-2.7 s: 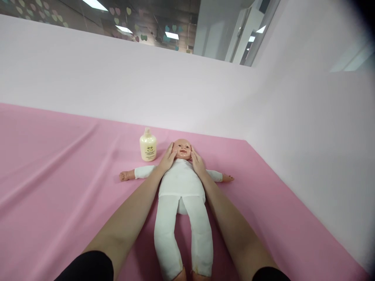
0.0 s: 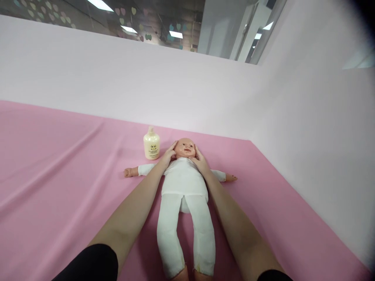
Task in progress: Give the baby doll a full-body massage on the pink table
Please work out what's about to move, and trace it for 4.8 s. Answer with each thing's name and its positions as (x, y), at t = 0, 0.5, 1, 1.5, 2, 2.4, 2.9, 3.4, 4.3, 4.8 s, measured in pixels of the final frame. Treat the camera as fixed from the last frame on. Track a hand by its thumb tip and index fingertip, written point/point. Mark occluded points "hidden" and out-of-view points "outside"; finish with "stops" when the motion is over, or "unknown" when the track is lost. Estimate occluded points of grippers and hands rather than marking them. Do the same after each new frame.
baby doll in white outfit: (185, 187) (185, 187) (184, 187) (181, 192) (184, 194) (186, 193) (184, 198) (185, 193) stops
left hand: (176, 154)/(177, 141) (180, 158)/(177, 141) (175, 156)/(176, 143) (156, 136)/(159, 127) (204, 177)/(207, 174) (193, 178)/(197, 168) unknown
right hand: (189, 157)/(195, 144) (189, 159)/(195, 145) (194, 159)/(195, 147) (168, 179)/(159, 168) (165, 206)/(164, 199) (193, 208)/(187, 191) (180, 194)/(172, 183) (191, 174)/(192, 165) unknown

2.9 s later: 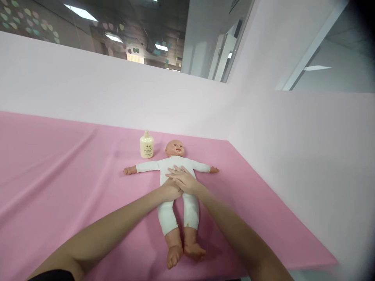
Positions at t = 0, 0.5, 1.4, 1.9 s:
right hand: (174, 178)/(167, 172) (181, 166)/(182, 160) unknown

